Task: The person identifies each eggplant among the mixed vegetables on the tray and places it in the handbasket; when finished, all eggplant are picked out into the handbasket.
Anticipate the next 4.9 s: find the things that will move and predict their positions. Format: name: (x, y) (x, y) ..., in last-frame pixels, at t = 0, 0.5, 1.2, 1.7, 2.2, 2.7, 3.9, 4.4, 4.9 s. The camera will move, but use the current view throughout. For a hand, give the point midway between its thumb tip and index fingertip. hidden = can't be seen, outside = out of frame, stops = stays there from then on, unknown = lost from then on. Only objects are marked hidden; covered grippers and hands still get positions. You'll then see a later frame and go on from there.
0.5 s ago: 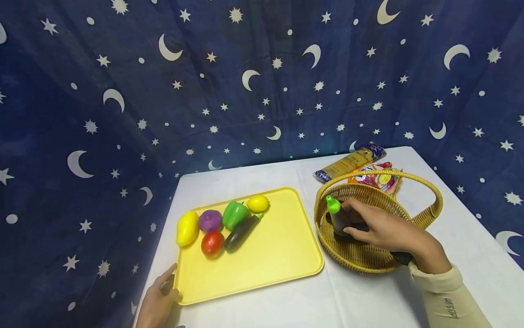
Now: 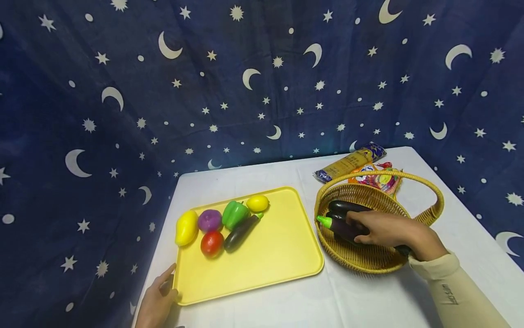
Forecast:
dark purple eggplant with green stem: (346, 230) (348, 230) (352, 238) (353, 244) (353, 244) (358, 247) stops
right hand: (353, 237) (355, 236) (362, 241) (358, 243) (354, 242) (347, 231) (243, 212) (237, 225) (236, 232)

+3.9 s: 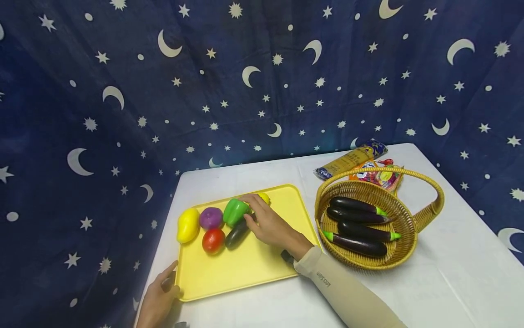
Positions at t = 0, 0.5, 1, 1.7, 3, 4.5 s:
dark purple eggplant with green stem: (239, 233) (239, 233) (237, 235) (239, 235) (266, 226) (345, 193)
right hand: (243, 210) (238, 222) (236, 230) (239, 234) (267, 230) (353, 190)

